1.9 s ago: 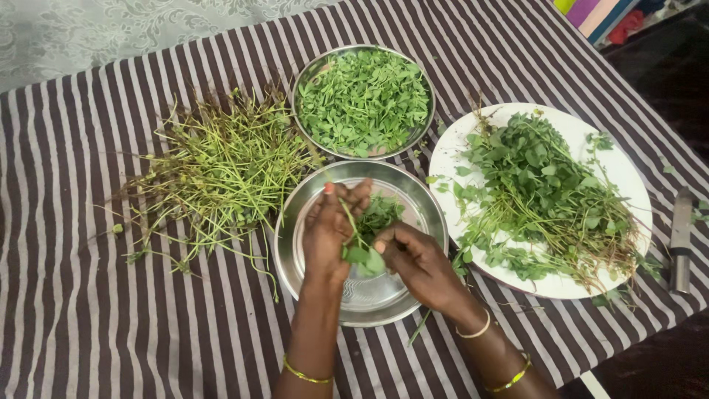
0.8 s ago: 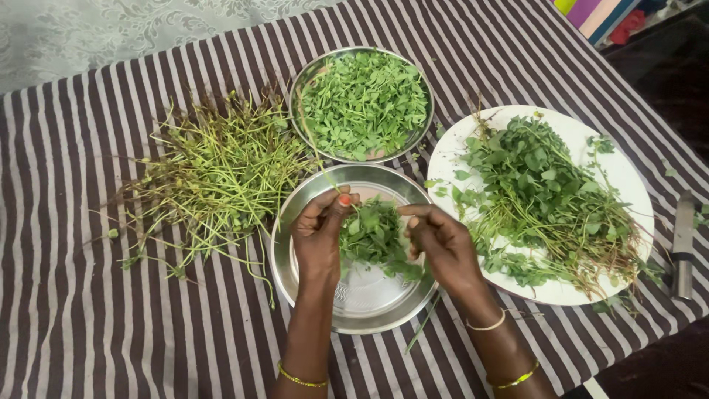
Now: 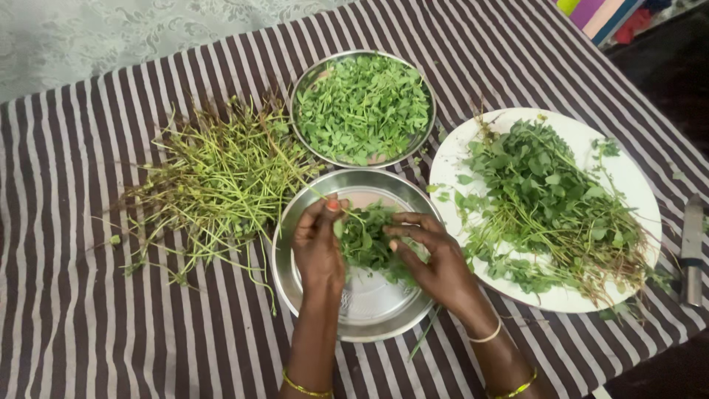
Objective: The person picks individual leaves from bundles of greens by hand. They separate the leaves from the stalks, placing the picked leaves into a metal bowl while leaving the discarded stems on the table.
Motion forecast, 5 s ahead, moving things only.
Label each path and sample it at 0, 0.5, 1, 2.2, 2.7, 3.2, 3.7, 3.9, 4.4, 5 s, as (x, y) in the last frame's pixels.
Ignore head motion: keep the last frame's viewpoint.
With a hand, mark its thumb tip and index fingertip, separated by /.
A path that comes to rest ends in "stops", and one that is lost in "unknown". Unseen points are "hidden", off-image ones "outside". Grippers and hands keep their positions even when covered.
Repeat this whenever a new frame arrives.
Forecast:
leafy green sprig: (325, 201) (325, 197) (330, 199) (265, 177) hidden hidden hidden hidden hidden hidden
leafy green sprig: hidden hidden hidden hidden (529, 216) (525, 204) (491, 223) (483, 229) (478, 227) (391, 204)
left hand: (332, 203)/(328, 199) (329, 202)/(325, 197) (330, 199)/(328, 195) (262, 180)/(263, 175) (397, 189)/(393, 166) (450, 213)/(454, 192) (478, 231)/(479, 230) (478, 232)/(479, 229) (464, 228)/(472, 226) (398, 210)/(399, 205)
right hand: (397, 247)/(388, 232) (402, 234)/(389, 240) (400, 235)/(390, 226) (388, 209)/(385, 204) (550, 202)/(529, 198) (571, 177)/(565, 182) (528, 203)/(506, 200) (547, 199)/(540, 175) (498, 224)/(495, 217) (426, 249)/(424, 234)

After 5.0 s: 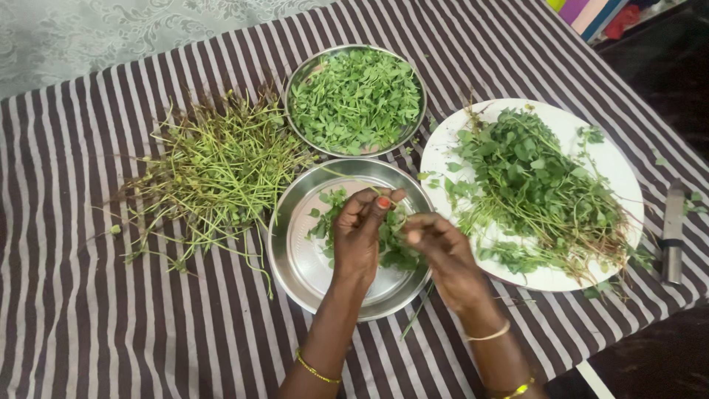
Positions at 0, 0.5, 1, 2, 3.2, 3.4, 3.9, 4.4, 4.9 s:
leafy green sprig: (379, 194) (360, 192) (360, 196) (352, 199) hidden hidden hidden hidden hidden
leafy green sprig: hidden hidden hidden hidden hidden (528, 208) (508, 206) (464, 221) (421, 215)
left hand: (385, 200)/(386, 195) (363, 198)/(364, 192) (363, 200)/(365, 194) (357, 210)/(356, 201) (466, 205)/(475, 192) (471, 209)/(479, 197) (472, 206)/(478, 197) (460, 220)/(461, 218) (416, 204)/(416, 199)
right hand: (414, 237)/(411, 223) (403, 226)/(398, 227) (385, 220)/(379, 215) (375, 223)/(379, 227) (539, 210)/(532, 208) (549, 203)/(539, 203) (542, 200)/(541, 178) (493, 199)/(500, 184) (474, 231)/(475, 213)

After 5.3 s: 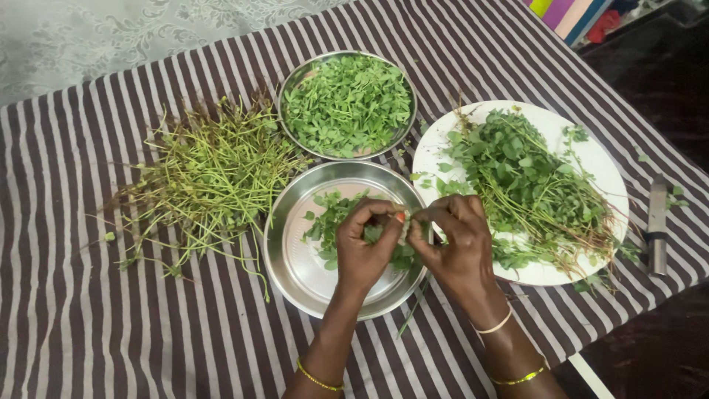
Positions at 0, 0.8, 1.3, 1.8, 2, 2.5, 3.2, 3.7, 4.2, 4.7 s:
leafy green sprig: (403, 217) (366, 205) (356, 202) (357, 205) (372, 219) (373, 211) hidden hidden hidden hidden
left hand: (399, 216)/(397, 210) (364, 207)/(363, 204) (353, 204)/(352, 200) (352, 205)/(350, 200) (374, 218)/(374, 218) (374, 218)/(374, 212) (272, 199)/(223, 172) (359, 207)/(349, 180) (477, 219)/(484, 200) (480, 223)/(489, 206)
right hand: (414, 222)/(419, 215) (383, 213)/(387, 207) (401, 223)/(400, 207) (386, 222)/(383, 216) (408, 200)/(402, 199) (388, 230)/(383, 227) (346, 265)/(339, 262) (345, 287)/(340, 286) (523, 199)/(517, 191) (524, 197)/(519, 202)

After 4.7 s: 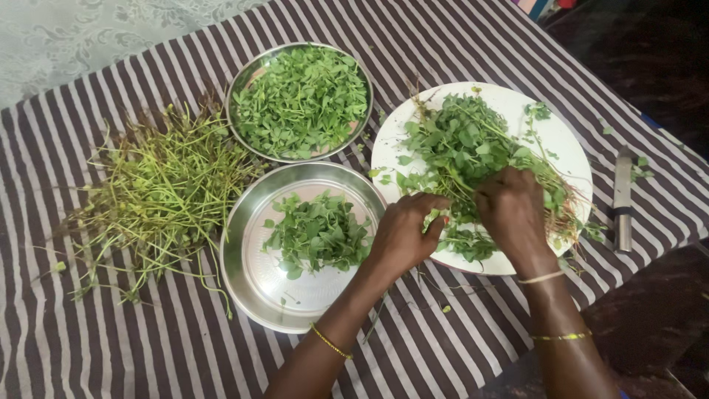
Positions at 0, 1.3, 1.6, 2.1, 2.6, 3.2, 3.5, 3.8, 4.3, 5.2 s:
long leafy sprig with reddish root: hidden (426, 131) (397, 118) (343, 170) (327, 193) (322, 199) (297, 189) (296, 187) (256, 169) (245, 173)
left hand: (440, 218)/(448, 201) (400, 118)/(401, 109) (389, 107)/(393, 101) (346, 170)/(349, 158) (332, 197)/(340, 179) (323, 205)/(328, 190) (302, 203)/(305, 191) (302, 203)/(303, 193) (267, 183)/(269, 173) (255, 189)/(257, 181)
right hand: (484, 187)/(480, 193) (534, 153)/(532, 147) (450, 177)/(444, 169) (417, 179)/(407, 173) (353, 216)/(347, 217) (342, 226)/(337, 228) (340, 241)/(337, 239) (331, 240)/(331, 224) (352, 249)/(343, 250) (346, 253)/(346, 238)

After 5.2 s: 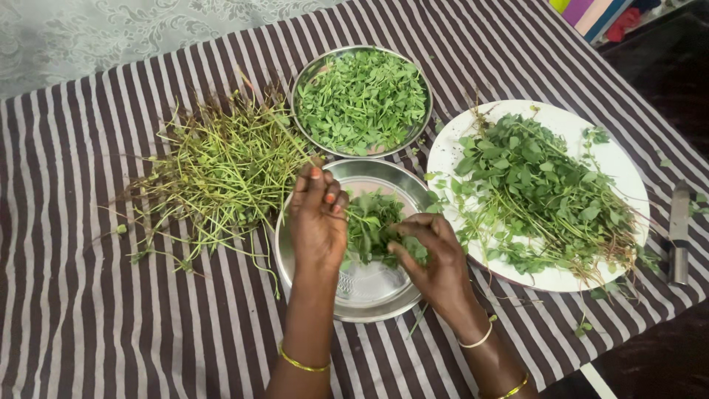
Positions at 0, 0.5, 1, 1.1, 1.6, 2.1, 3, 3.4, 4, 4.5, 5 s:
long leafy sprig with reddish root: (308, 157) (318, 166) (306, 180) (309, 179) (330, 173) (345, 170) (385, 184) (315, 184) hidden hidden hidden
leafy green sprig: hidden hidden hidden hidden hidden hidden hidden hidden (466, 224) (492, 197) (463, 216)
left hand: (315, 174)/(317, 167) (324, 184)/(326, 174) (316, 198)/(316, 190) (317, 199)/(318, 190) (338, 203)/(342, 195) (351, 201)/(357, 195) (380, 203)/(391, 199) (318, 187)/(318, 188) (322, 184)/(325, 164) (453, 197)/(461, 185) (460, 215)/(458, 218)
right hand: (392, 246)/(394, 230) (379, 239)/(379, 225) (411, 221)/(410, 215) (395, 229)/(393, 220) (417, 216)/(412, 211) (378, 239)/(375, 226) (391, 230)/(389, 222) (420, 211)/(417, 206) (470, 235)/(476, 229) (539, 200)/(538, 195) (555, 190)/(566, 163)

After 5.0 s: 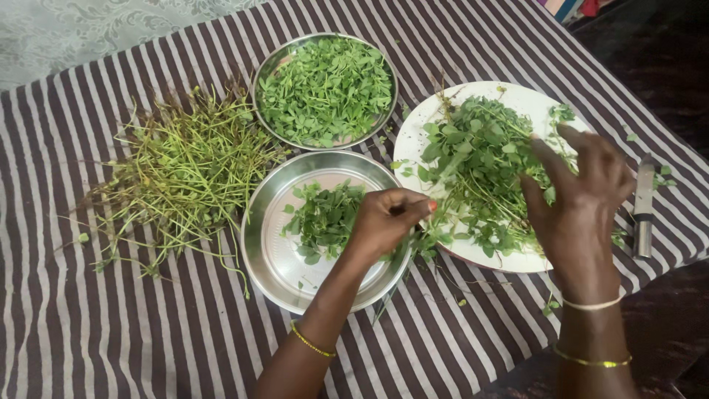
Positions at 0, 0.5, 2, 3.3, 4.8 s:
leafy green sprig: (436, 208) (420, 205) (356, 213) (226, 175) hidden
left hand: (433, 208)/(432, 211) (414, 195)/(417, 195) (351, 210)/(350, 201) (223, 186)/(226, 171) (480, 210)/(486, 201)
right hand: (521, 178)/(530, 151) (449, 237)/(447, 234) (380, 232)/(376, 236) (365, 227)/(354, 204) (508, 205)/(505, 199)

